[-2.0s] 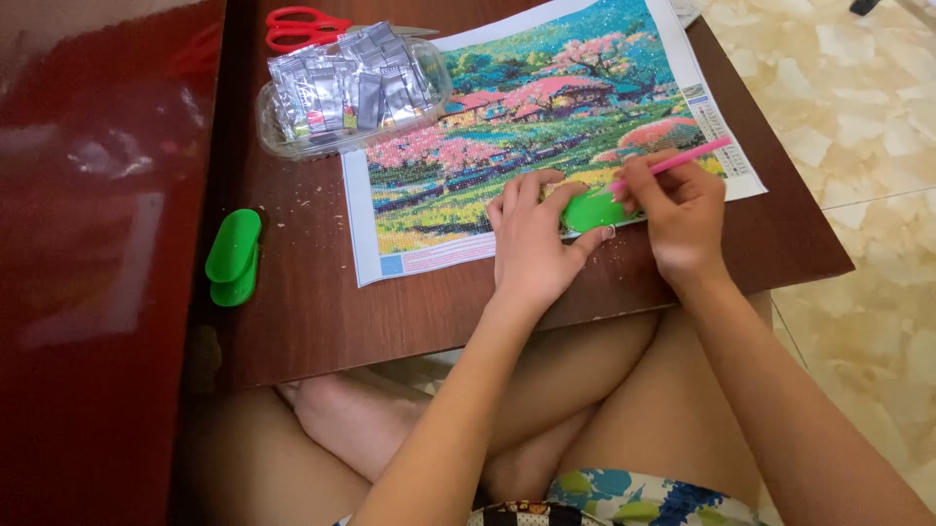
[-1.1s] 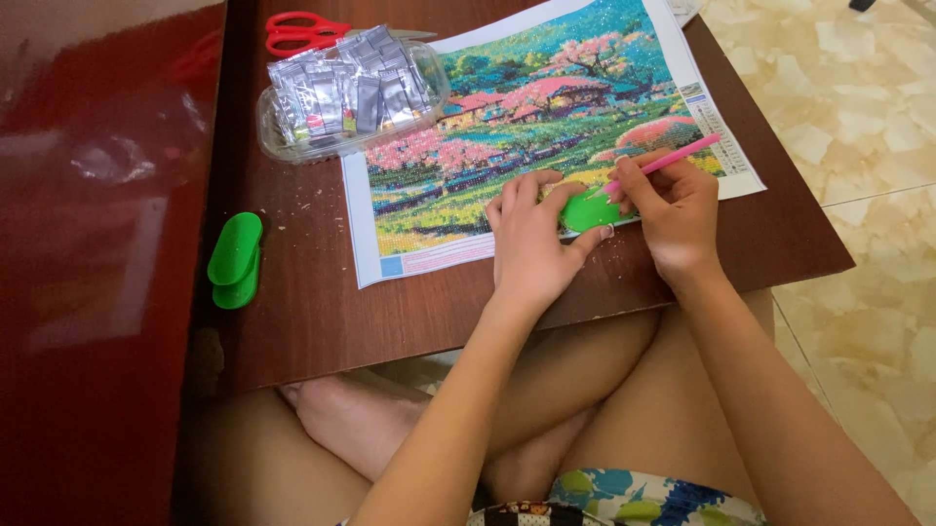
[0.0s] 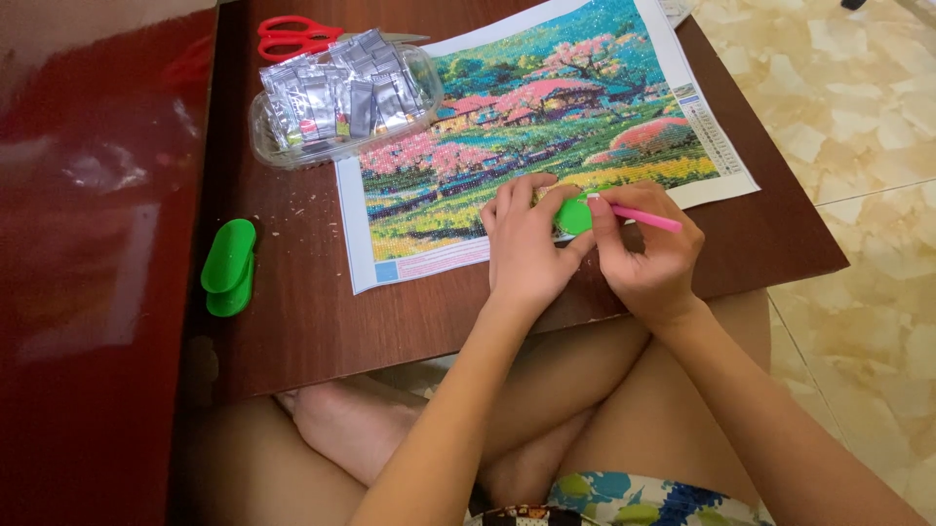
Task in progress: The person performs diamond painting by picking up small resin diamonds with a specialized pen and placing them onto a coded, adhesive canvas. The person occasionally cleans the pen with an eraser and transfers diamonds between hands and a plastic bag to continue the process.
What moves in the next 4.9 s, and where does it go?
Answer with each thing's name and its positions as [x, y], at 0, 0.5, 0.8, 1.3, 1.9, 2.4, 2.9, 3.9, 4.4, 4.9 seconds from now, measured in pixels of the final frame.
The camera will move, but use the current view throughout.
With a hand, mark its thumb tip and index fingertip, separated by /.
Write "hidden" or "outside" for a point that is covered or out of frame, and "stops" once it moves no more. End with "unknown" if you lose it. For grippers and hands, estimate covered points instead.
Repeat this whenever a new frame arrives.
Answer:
pink diamond painting pen: [636, 215] [640, 212] [702, 176] [649, 192] [643, 187] [656, 179] [664, 176] [686, 179] [684, 180] [641, 205]
clear plastic container of diamond packets: [345, 104] [345, 104] [345, 104] [345, 104] [345, 104] [345, 104] [345, 104] [340, 63] [346, 70] [346, 70]
left hand: [595, 238]/[575, 197] [598, 236]/[575, 196] [598, 226]/[569, 189] [596, 231]/[569, 190] [594, 231]/[568, 192] [595, 230]/[568, 193] [595, 228]/[560, 182] [369, 172]/[365, 114] [436, 200]/[421, 163] [445, 203]/[428, 164]
right hand: [590, 197]/[598, 205] [592, 192]/[597, 201] [668, 156]/[655, 172] [606, 174]/[604, 184] [607, 178]/[599, 186] [628, 170]/[610, 177] [629, 165]/[612, 173] [657, 166]/[641, 162] [652, 171]/[640, 185] [594, 230]/[599, 178]

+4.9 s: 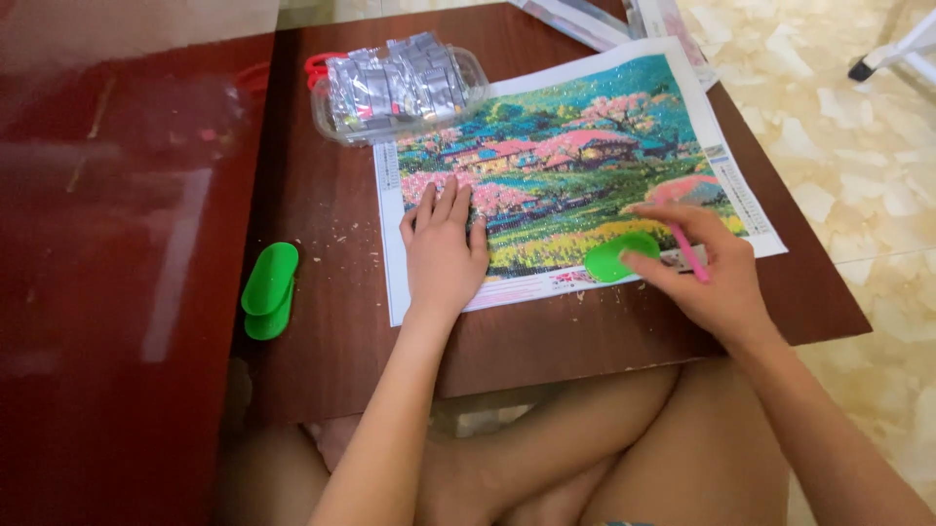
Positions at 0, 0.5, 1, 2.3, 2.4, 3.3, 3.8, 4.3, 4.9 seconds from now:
pink diamond painting pen: [683, 245] [675, 243] [629, 241] [395, 182] [405, 178] [481, 285] [454, 302] [512, 263] [571, 293]
green oval tray: [622, 257] [611, 255] [573, 257] [342, 202] [331, 212] stops
green oval tray: [271, 278] [271, 278] [271, 278] [327, 248] [331, 244] [419, 296] [428, 284] [514, 306] [510, 293]
left hand: [478, 228]/[463, 188] [477, 224]/[468, 195] [383, 226]/[385, 208] [373, 256]/[330, 217] [375, 250]/[332, 211] [387, 260]/[429, 243] [397, 254]/[465, 231] [530, 301]/[504, 289] [497, 279]/[485, 292]
right hand: [632, 267]/[641, 216] [639, 279]/[636, 231] [591, 279]/[600, 230] [378, 200]/[380, 173] [390, 182]/[391, 165] [456, 262]/[443, 225] [428, 290]/[409, 263] [540, 224]/[494, 235] [509, 284]/[522, 259]

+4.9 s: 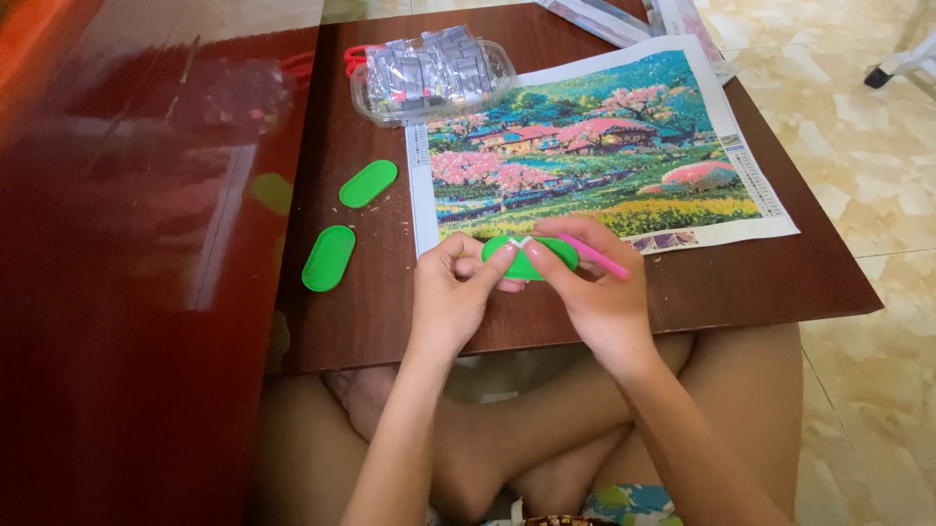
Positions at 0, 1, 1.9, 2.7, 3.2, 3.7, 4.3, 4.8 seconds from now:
pink diamond painting pen: [588, 253] [594, 174] hidden [593, 157] stops
green oval tray: [529, 257] [543, 203] stops
clear plastic container of diamond packets: [433, 79] [421, 84] [465, 106] [460, 117] [476, 122] stops
left hand: [515, 250]/[504, 264] [476, 147]/[460, 107] [431, 114]/[425, 84] [429, 152]/[414, 123] [430, 142]/[423, 112] [445, 146]/[445, 125] [438, 159]/[438, 137] [408, 140]/[419, 123]
right hand: [528, 251]/[541, 228] [561, 194]/[575, 169] [528, 95]/[502, 79] [529, 104]/[518, 96] [531, 111]/[521, 84] [535, 76]/[521, 71] [525, 92]/[518, 68] [519, 88]/[510, 59]

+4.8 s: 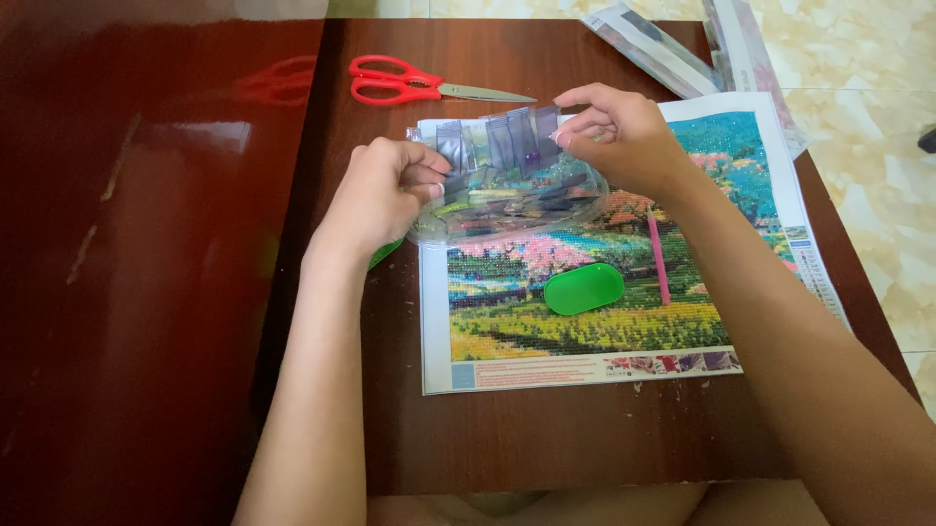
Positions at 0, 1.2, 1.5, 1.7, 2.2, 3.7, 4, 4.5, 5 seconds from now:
left hand: [428, 196]/[443, 175] [459, 198]/[449, 169] [477, 198]/[464, 172] [485, 213]/[465, 170] [455, 163]/[453, 160] [428, 152]/[436, 140] [432, 147]/[422, 116] [478, 209]/[474, 189] [452, 149]/[456, 160]
right hand: [567, 143]/[559, 106] [571, 183]/[565, 159] [562, 165]/[556, 143] [559, 152]/[555, 132] [533, 187]/[530, 156] [557, 191]/[557, 169] [555, 139]/[548, 128] [553, 133]/[551, 119] [543, 152]/[544, 134]

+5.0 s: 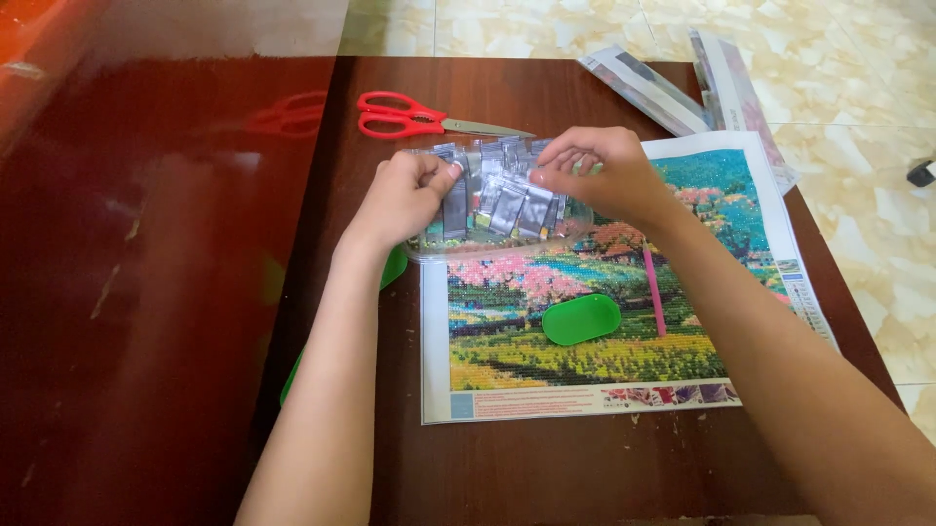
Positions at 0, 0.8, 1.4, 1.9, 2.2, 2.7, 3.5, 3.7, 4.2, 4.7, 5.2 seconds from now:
left hand: [451, 176]/[456, 187] [446, 192]/[445, 171] [438, 201]/[439, 192] [475, 258]/[456, 224] [448, 241]/[455, 226] [453, 207]/[442, 198] [420, 198]/[425, 170] [434, 209]/[438, 180] [453, 195]/[453, 208] [444, 233]/[493, 235] [403, 193]/[428, 162]
right hand: [540, 181]/[541, 164] [545, 187]/[533, 166] [544, 201]/[536, 159] [544, 211]/[531, 178] [554, 190]/[548, 160] [524, 226]/[510, 220] [550, 189]/[547, 166] [554, 180]/[545, 171] [557, 196]/[543, 174] [569, 165]/[582, 141] [564, 172]/[551, 156]

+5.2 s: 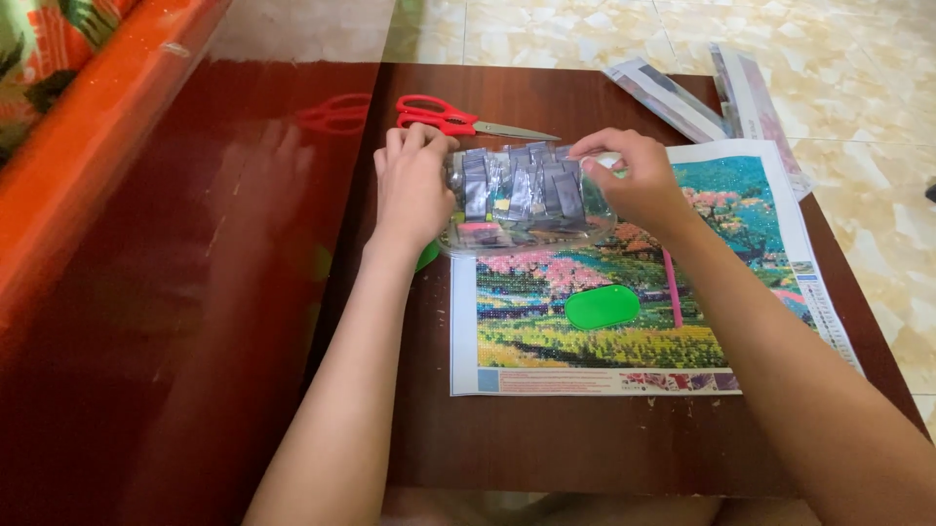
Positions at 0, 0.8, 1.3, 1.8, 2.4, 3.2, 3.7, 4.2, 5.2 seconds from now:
small silver diamond packet: hidden hidden hidden hidden hidden [436, 148] [447, 138] [538, 191] [624, 269]
left hand: [431, 183]/[455, 155] [439, 186]/[453, 181] [445, 194]/[456, 160] [428, 203]/[473, 202] [423, 179]/[443, 166] [400, 141]/[400, 124] [399, 130]/[395, 115] [499, 175]/[498, 149] [596, 272]/[595, 248]
right hand: [581, 165]/[569, 152] [591, 150]/[580, 151] [573, 198]/[568, 174] [555, 201]/[560, 169] [573, 205]/[567, 198] [578, 194]/[569, 200] [592, 197]/[593, 190] [620, 223]/[629, 200] [648, 268]/[664, 239]

